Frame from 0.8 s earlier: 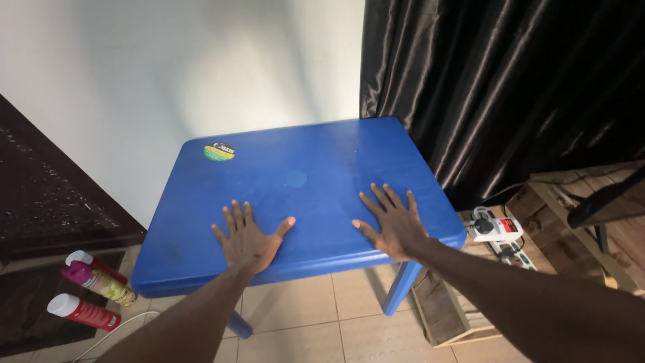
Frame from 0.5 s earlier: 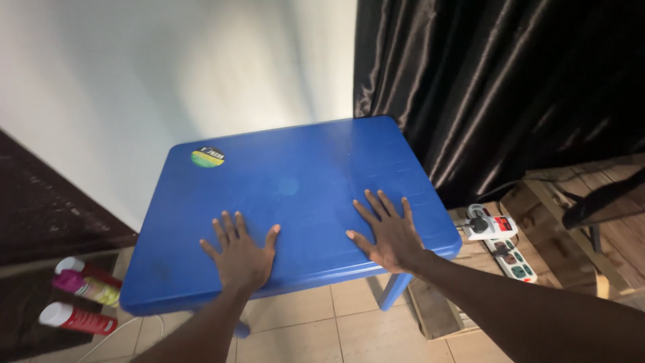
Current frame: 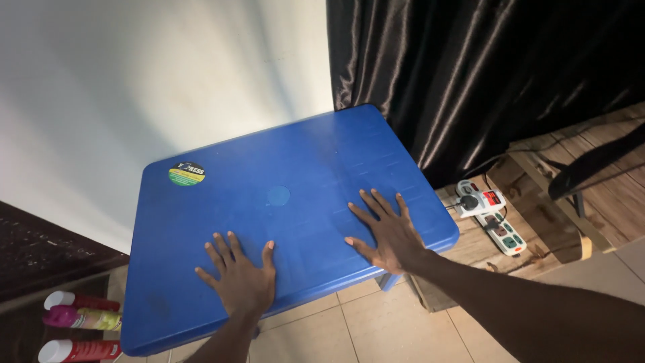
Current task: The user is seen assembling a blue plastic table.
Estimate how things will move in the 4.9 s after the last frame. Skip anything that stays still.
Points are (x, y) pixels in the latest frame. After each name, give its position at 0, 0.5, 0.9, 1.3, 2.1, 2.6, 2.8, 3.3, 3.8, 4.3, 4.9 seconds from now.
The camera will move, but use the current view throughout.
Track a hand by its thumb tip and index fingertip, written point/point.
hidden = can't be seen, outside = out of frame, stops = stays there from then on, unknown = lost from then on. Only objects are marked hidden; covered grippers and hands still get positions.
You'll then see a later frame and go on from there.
left hand: (270, 245)/(227, 235) (269, 259)/(226, 249) (280, 251)/(245, 236) outside unknown
right hand: (349, 243)/(354, 206) (348, 252)/(349, 212) (376, 303)/(393, 269) outside unknown

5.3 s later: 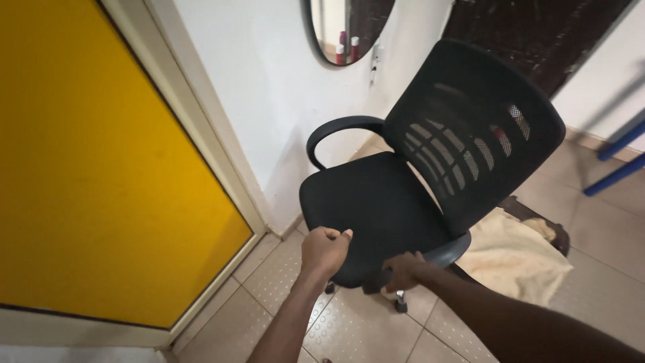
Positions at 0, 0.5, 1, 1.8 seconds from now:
black mesh office chair: (413, 192) (405, 214) (413, 228) (397, 249)
left hand: (349, 231)/(343, 240) (346, 241)/(339, 250) (337, 250)/(328, 262) (312, 245)/(297, 258)
right hand: (384, 291)/(384, 267) (384, 336)/(377, 322) (419, 357)/(419, 342) (345, 314)/(351, 296)

